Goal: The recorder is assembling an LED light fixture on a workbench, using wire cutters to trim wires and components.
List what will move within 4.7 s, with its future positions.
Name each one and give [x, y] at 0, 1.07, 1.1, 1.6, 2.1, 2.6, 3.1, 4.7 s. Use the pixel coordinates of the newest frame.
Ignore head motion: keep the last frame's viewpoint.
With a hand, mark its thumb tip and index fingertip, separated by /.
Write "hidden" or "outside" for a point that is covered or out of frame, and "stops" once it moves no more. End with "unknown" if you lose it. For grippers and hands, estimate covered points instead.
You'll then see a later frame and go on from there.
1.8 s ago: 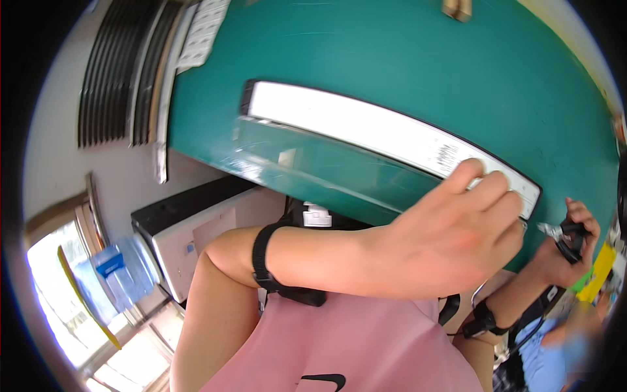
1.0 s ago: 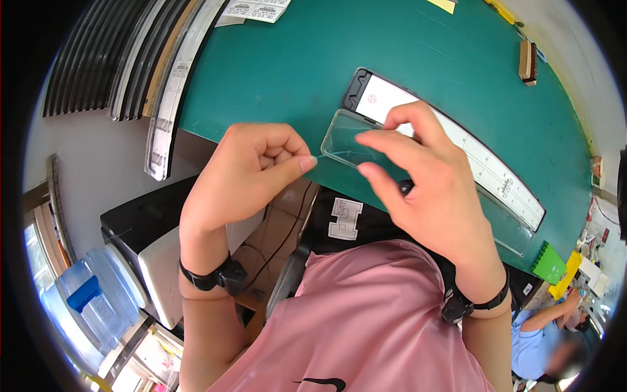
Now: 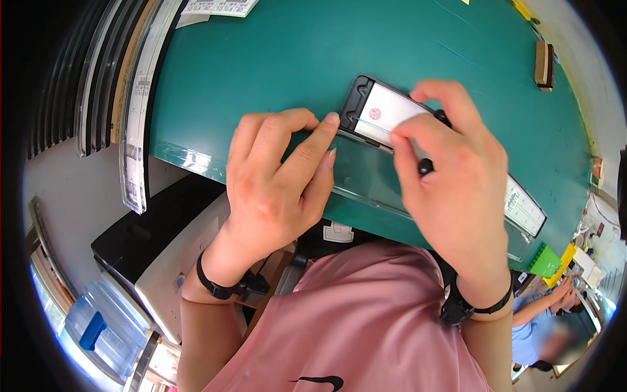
black-handled pliers: [426, 165] [554, 240] [553, 241] [553, 243] [553, 243] [557, 249] [552, 245] [544, 238]
thin fishing line with hooks: [384, 129] [459, 189] [464, 189] [464, 187] [493, 216] [506, 222] [521, 228] [514, 228]
left hand: [312, 155]/[331, 120] [481, 233]/[498, 231] [482, 234]/[499, 233] [475, 241]/[488, 236] [494, 226]/[517, 228] [505, 221]/[525, 226] [503, 223]/[527, 225] [489, 226]/[508, 217]
right hand: [418, 140]/[421, 138] [562, 244]/[574, 226] [560, 244]/[573, 226] [559, 248]/[571, 227] [559, 247]/[571, 228] [567, 263]/[563, 234] [568, 256]/[559, 238] [561, 249]/[552, 240]

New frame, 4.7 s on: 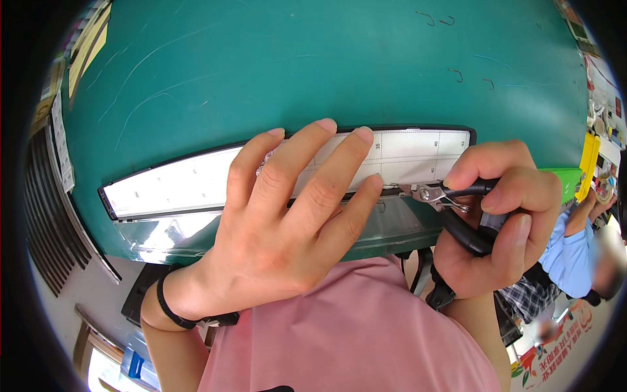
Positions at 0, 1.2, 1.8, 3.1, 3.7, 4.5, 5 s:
black-handled pliers: [453, 204] [444, 220] [478, 225] [516, 192] [509, 184] [503, 193] [505, 197]
thin fishing line with hooks: [390, 188] [382, 186] [382, 184] [393, 153] [403, 160] [439, 174] [442, 174]
left hand: [324, 205]/[363, 176] [318, 204]/[348, 165] [315, 214]/[348, 182] [367, 153]/[382, 152] [368, 168]/[396, 148] [355, 199]/[409, 165] [364, 194]/[414, 160]
right hand: [519, 226]/[490, 197] [473, 272]/[460, 222] [515, 290]/[506, 211] [575, 215]/[553, 155] [577, 196]/[554, 148] [556, 201]/[526, 177] [555, 203]/[526, 170]

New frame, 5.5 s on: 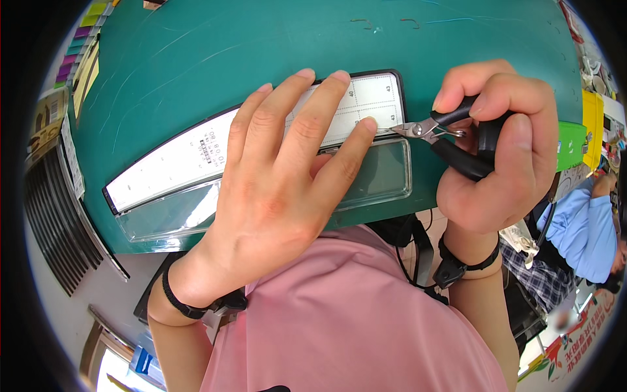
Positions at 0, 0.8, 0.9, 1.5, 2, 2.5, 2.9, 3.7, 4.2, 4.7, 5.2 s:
black-handled pliers: [446, 134] [438, 141] [438, 139] [437, 146] [485, 127] [497, 127] [125, 213] [142, 193] [141, 182] [161, 73] [483, 81]
thin fishing line with hooks: [211, 55] [211, 55] [211, 55] [211, 55] [175, 97] [154, 129] [144, 148] [150, 179] [153, 179] [142, 184] [288, 69]
left hand: [313, 162]/[356, 121] [310, 164]/[346, 118] [311, 164]/[346, 118] [312, 167]/[349, 120] [324, 155]/[341, 93] [118, 154]/[113, 149] [114, 173]/[116, 175] [140, 215]/[128, 206] [139, 218]/[125, 205] [129, 227]/[123, 195] [222, 97]/[218, 84]
right hand: [524, 116]/[478, 95] [496, 151]/[461, 121] [494, 155]/[461, 124] [493, 178]/[460, 138] [567, 157]/[516, 91] [557, 115]/outside [124, 191]/[100, 174] [139, 187]/[135, 189] [141, 182]/[137, 180] [167, 95]/[164, 52] [517, 62]/[489, 17]

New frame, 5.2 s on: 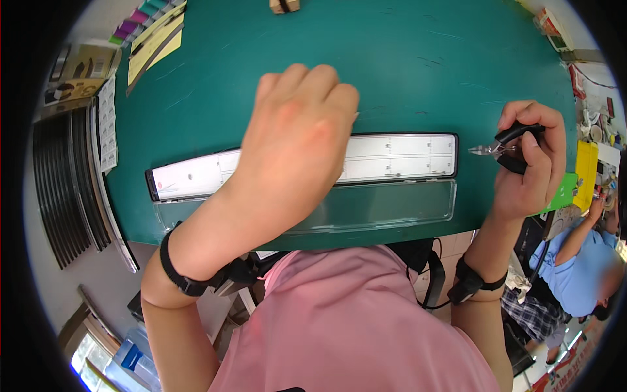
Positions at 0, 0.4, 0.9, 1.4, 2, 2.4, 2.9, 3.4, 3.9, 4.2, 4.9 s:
black-handled pliers: [509, 150] [516, 167] [456, 149] [433, 173] [439, 177] [435, 178] [432, 181] [435, 180] [431, 183] [429, 183] [427, 188]
thin fishing line with hooks: [377, 113] [398, 117] [400, 148] [393, 169] [397, 172] [396, 172] [395, 172] [397, 173] [396, 172] stops
left hand: [335, 121]/[339, 110] [348, 124]/[366, 116] [354, 158]/[381, 147] [337, 199]/[368, 168] [348, 198]/[375, 168] [347, 196]/[373, 168] [346, 198]/[371, 168] [347, 199]/[374, 168] [346, 198]/[370, 167] stops
right hand: [530, 141]/[519, 111] [566, 179]/[542, 132] [517, 143]/[476, 121] [472, 172]/[446, 160] [485, 172]/[458, 160] [476, 177]/[448, 162] [468, 190]/[443, 170] [474, 188]/[448, 168] [452, 199]/[433, 174] [450, 205]/[432, 177] [441, 204]/[431, 177]

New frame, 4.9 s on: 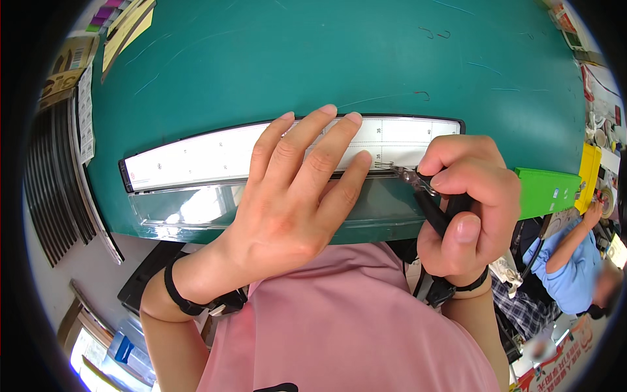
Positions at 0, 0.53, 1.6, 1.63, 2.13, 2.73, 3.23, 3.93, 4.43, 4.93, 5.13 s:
black-handled pliers: [426, 191] [425, 190] [525, 154] [526, 156] [517, 149] [492, 173] [491, 175] [493, 175] [492, 181] [496, 179] [498, 178]
thin fishing line with hooks: [383, 165] [382, 164] hidden hidden [440, 128] [445, 159] stops
left hand: [325, 189]/[355, 155] [328, 188]/[356, 155] [389, 90]/[402, 90] [390, 91]/[402, 91] [395, 129]/[416, 128] [370, 187]/[408, 156] [369, 186]/[412, 152] [372, 185]/[414, 153] [364, 183]/[408, 151] [375, 184]/[414, 153] [376, 185]/[416, 153]
right hand: [442, 214]/[432, 176] [439, 213]/[433, 181] [572, 175]/[548, 129] [575, 170]/[548, 127] [580, 159]/[540, 109] [546, 183]/[508, 158] [544, 181]/[507, 154] [545, 181]/[510, 154] [529, 204]/[498, 170] [537, 197]/[503, 165] [544, 189]/[507, 161]

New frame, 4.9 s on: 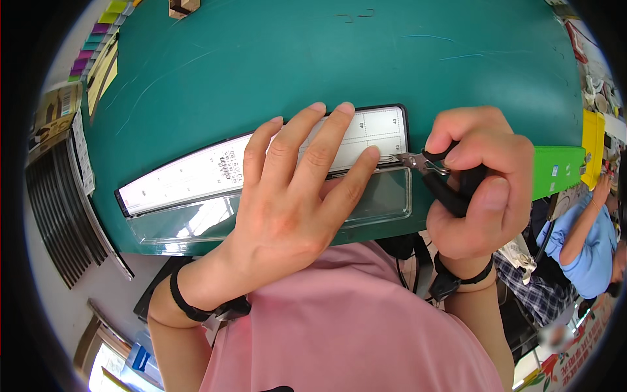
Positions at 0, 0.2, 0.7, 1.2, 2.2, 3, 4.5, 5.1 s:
black-handled pliers: [437, 171] [442, 168] [439, 172] [428, 175] [432, 172] [325, 218] [155, 204] [281, 187]
thin fishing line with hooks: [191, 60] [191, 60] [191, 60] hidden hidden [142, 113] [130, 211] [172, 155]
left hand: [330, 187]/[362, 150] [331, 188]/[364, 150] [331, 186]/[364, 150] [329, 183]/[356, 145] [331, 182]/[358, 142] [127, 129]/[125, 126] [146, 224]/[133, 211] [134, 234]/[132, 209]
right hand: [496, 188]/[453, 150] [509, 175]/[460, 144] [495, 183]/[451, 147] [482, 201]/[444, 163] [483, 179]/[442, 157] [340, 266]/[313, 76] [153, 191]/[146, 192] [250, 134]/[246, 50]

